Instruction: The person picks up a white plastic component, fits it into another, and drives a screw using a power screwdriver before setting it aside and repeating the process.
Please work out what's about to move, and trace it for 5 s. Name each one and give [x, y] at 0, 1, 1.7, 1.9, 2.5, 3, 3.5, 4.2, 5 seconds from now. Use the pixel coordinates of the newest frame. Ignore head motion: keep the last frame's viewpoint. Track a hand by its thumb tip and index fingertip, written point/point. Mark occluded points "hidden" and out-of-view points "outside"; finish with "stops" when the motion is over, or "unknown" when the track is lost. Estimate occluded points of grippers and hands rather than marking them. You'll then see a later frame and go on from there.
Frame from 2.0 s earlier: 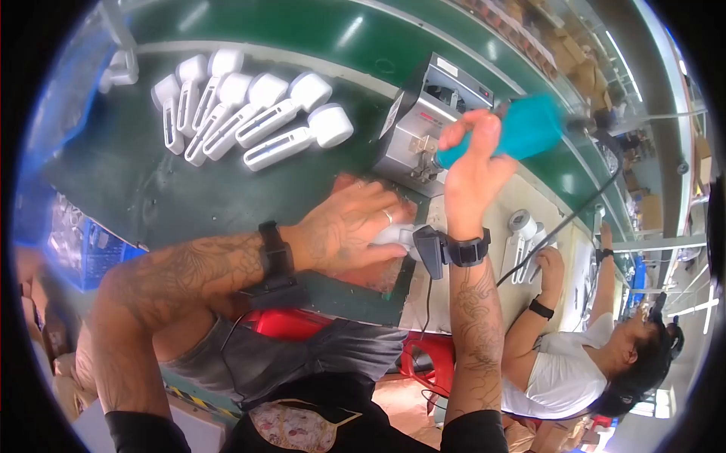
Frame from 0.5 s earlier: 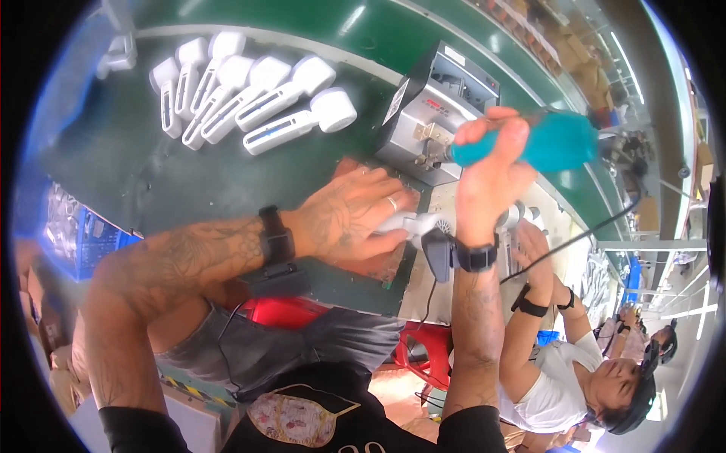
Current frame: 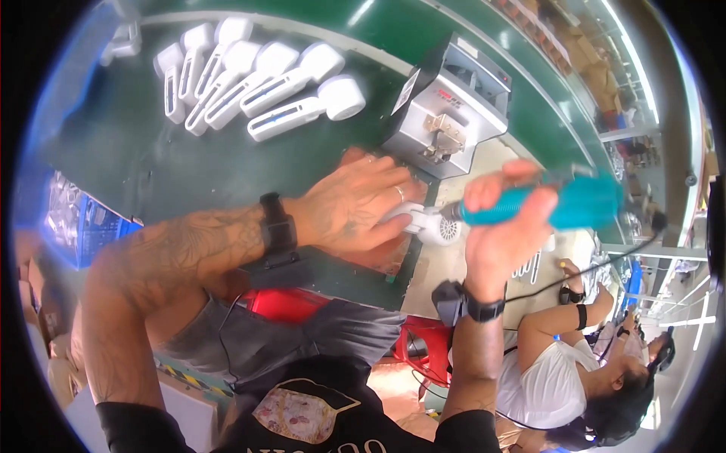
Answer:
teal power screwdriver: [544, 204] [521, 240] [498, 318] [502, 325] [508, 331] [503, 276] [553, 162] [543, 195] [521, 180]
white handheld fan: [415, 221] [411, 240] [139, 96] stops
white handheld fan: [524, 234] [524, 234] [524, 234] [524, 234] [503, 214] [422, 230] [419, 226] [416, 222] [414, 219]
left hand: [397, 218]/[418, 195] [389, 236]/[415, 213] [150, 63]/[145, 48] [380, 118]/[374, 100] [480, 241]/[492, 218] [395, 238]/[408, 217] [403, 234]/[412, 203] [404, 237]/[416, 202] [399, 233]/[409, 196]
right hand: [550, 191]/[504, 167] [512, 245]/[474, 213] [486, 335]/[462, 284] [489, 341]/[465, 295] [497, 343]/[473, 298] [501, 278]/[470, 246] [553, 141]/[510, 121] [534, 180]/[504, 155] [509, 169]/[471, 167]

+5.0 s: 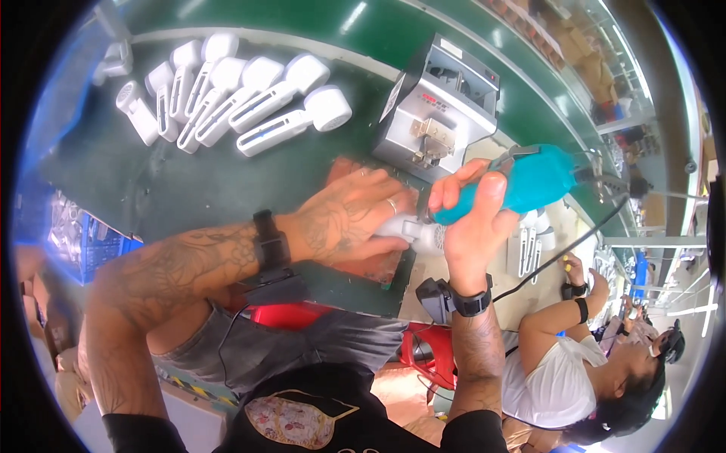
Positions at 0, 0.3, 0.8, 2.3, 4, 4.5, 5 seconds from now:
teal power screwdriver: [516, 186] [531, 133] [546, 205] [497, 302] [488, 329] [503, 329] [501, 329]
white handheld fan: [408, 230] [402, 227] [413, 231] [96, 130] [122, 126] stops
left hand: [397, 243]/[405, 205] [399, 242]/[406, 207] [397, 233]/[409, 206] [107, 132]/[98, 132] [517, 246]/[511, 218] unknown
right hand: [503, 175]/[465, 174] [516, 108]/[485, 106] [541, 184]/[494, 167] [503, 313]/[481, 270] [476, 338]/[471, 300] [486, 342]/[470, 294] [497, 342]/[480, 297]

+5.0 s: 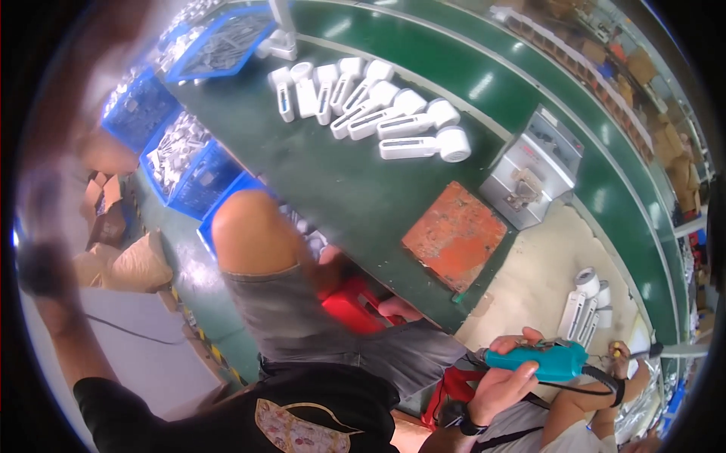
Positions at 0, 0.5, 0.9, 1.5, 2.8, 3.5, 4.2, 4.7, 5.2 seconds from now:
teal power screwdriver: [540, 360] [525, 389] [547, 374] [599, 278] [572, 220] [582, 176] [580, 242] [570, 244] [576, 345]
white handheld fan: [579, 301] [579, 301] [574, 285] [495, 251] [487, 253] [480, 253] [490, 251] [486, 253] [440, 170]
right hand: [534, 367]/[529, 330] [509, 393]/[509, 354] [540, 375]/[537, 342] [619, 275]/[585, 240] [556, 206]/[539, 208] [565, 157]/[551, 158] [566, 233]/[546, 220] [553, 234]/[533, 232] [595, 369]/[567, 323]

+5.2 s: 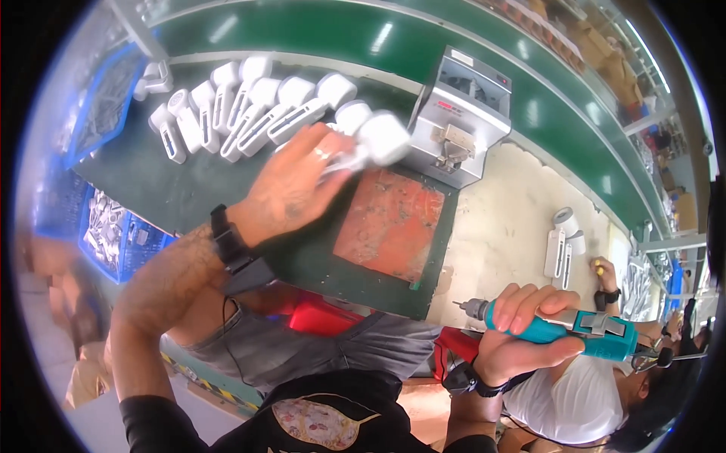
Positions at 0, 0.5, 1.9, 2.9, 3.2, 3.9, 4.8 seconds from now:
teal power screwdriver: [561, 328] [544, 337] [531, 122] [533, 192] [532, 187] [524, 121] [534, 222]
white handheld fan: [558, 240] [558, 240] [434, 231] [443, 232] stops
left hand: [345, 175]/[350, 154] [508, 218]/[497, 200] [432, 246]/[437, 216] [431, 242]/[434, 214] [429, 240]/[431, 210] [422, 235]/[435, 207] [426, 233]/[434, 210]
right hand: [586, 354]/[546, 303] [535, 348]/[510, 311] [512, 100]/[490, 105] [513, 187]/[487, 181] [513, 175]/[486, 179] [501, 107]/[479, 118] [512, 218]/[485, 209]

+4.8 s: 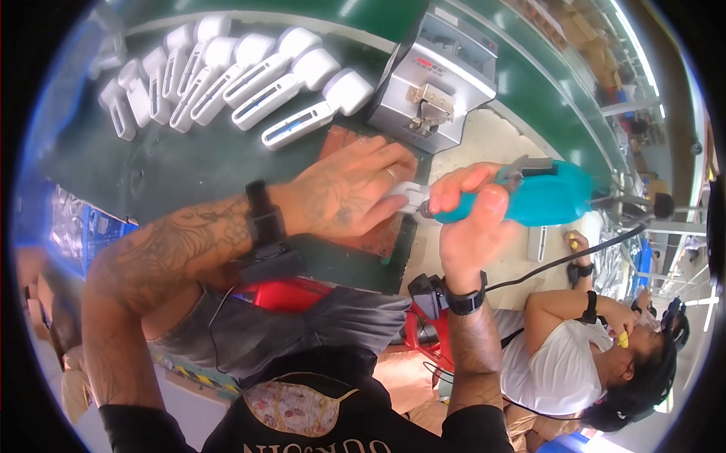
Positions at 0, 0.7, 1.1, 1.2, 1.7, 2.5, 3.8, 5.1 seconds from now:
teal power screwdriver: [522, 196] [544, 304] [530, 311] [533, 321] [531, 339] [558, 208] [529, 164] [511, 90]
white handheld fan: [411, 196] [84, 130] [100, 132] [109, 133] stops
white handheld fan: [539, 240] [539, 240] [539, 240] [539, 240] [539, 240] [406, 201] [405, 199] [398, 198]
left hand: [397, 203]/[405, 177] [84, 132]/[74, 134] [117, 100]/[121, 75] [381, 109]/[399, 74] [542, 231]/[523, 204] [392, 213]/[395, 181] [393, 214]/[405, 173] [390, 210]/[402, 176]
right hand: [500, 191]/[464, 178] [576, 334]/[532, 281] [530, 334]/[490, 278] [525, 342]/[493, 295] [522, 353]/[494, 308] [579, 208]/[522, 159] [522, 162]/[477, 134] [491, 72]/[464, 80]

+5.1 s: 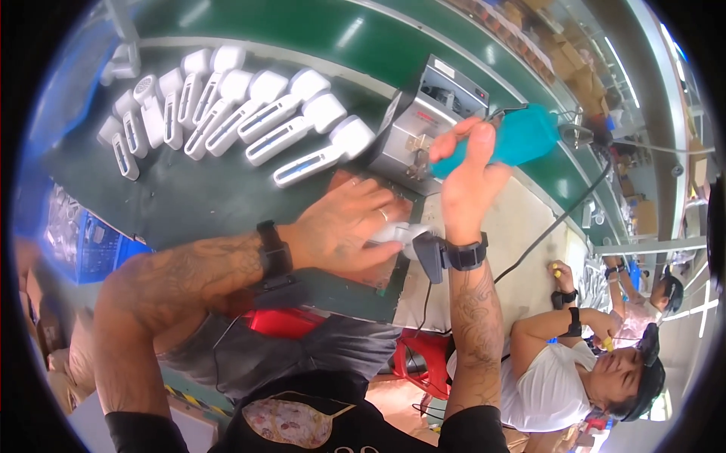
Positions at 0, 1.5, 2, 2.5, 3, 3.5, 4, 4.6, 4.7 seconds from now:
teal power screwdriver: [505, 140] [493, 267] stops
white handheld fan: [399, 234] [365, 176] [347, 172] [365, 183] [364, 179] [373, 185] [380, 185] stops
green-handled manual screwdriver: [387, 283] hidden [426, 312] [387, 274] [381, 269] [377, 269] [389, 269] [377, 272] [376, 271]
left hand: [391, 244]/[403, 214] [321, 175]/[323, 149] [320, 190]/[312, 153] [324, 198]/[318, 160] [323, 196]/[318, 160] [321, 198]/[321, 155] [314, 195]/[313, 151] stops
right hand: [488, 125]/[464, 130] [376, 296]/[404, 273] [447, 335]/[439, 313] [385, 295]/[392, 272] [377, 291]/[387, 268] [368, 290]/[379, 267] [380, 288]/[390, 265] [369, 291]/[379, 270] [369, 292]/[379, 270]

